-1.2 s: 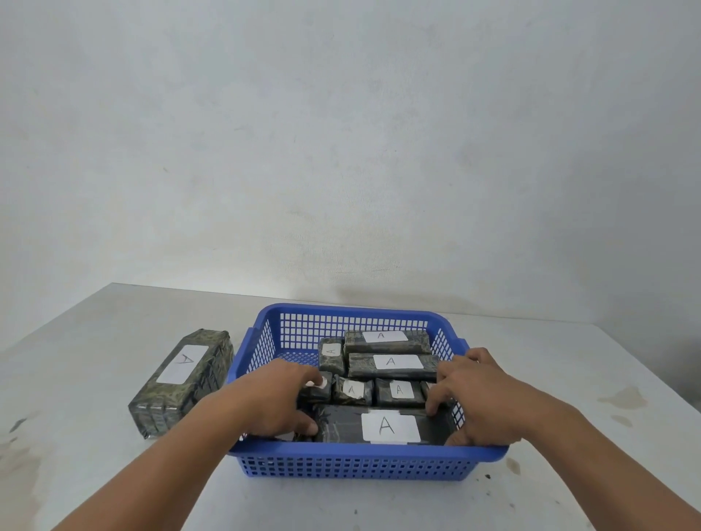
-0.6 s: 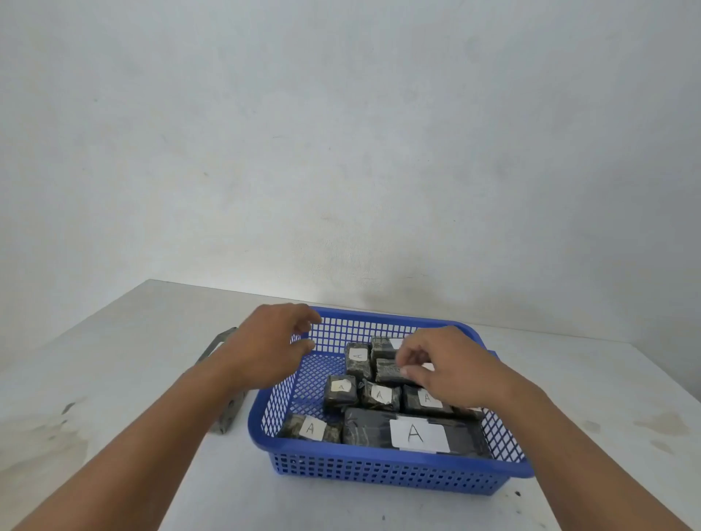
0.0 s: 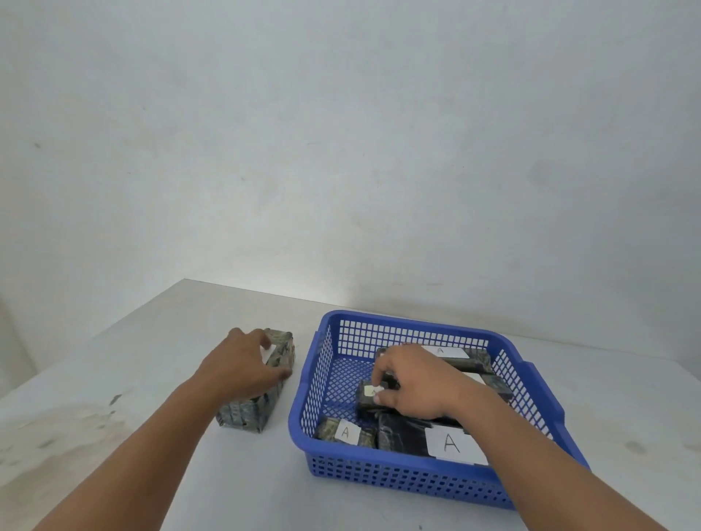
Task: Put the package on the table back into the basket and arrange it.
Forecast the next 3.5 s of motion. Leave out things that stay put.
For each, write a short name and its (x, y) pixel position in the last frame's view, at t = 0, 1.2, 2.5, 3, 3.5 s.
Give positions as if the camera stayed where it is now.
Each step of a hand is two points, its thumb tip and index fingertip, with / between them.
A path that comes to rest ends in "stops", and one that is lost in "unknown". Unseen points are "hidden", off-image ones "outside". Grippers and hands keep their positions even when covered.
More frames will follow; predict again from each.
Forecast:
large greenish wrapped package labeled A: (259, 378) (355, 334) (353, 369) stops
left hand: (293, 368)/(270, 343) (369, 326)/(340, 301) (350, 388)/(343, 356) (355, 401)/(345, 346) (361, 388)/(348, 351)
right hand: (370, 392)/(371, 381) (372, 406)/(375, 386) (386, 399)/(383, 393) (391, 395)/(387, 382) (522, 399)/(509, 371)

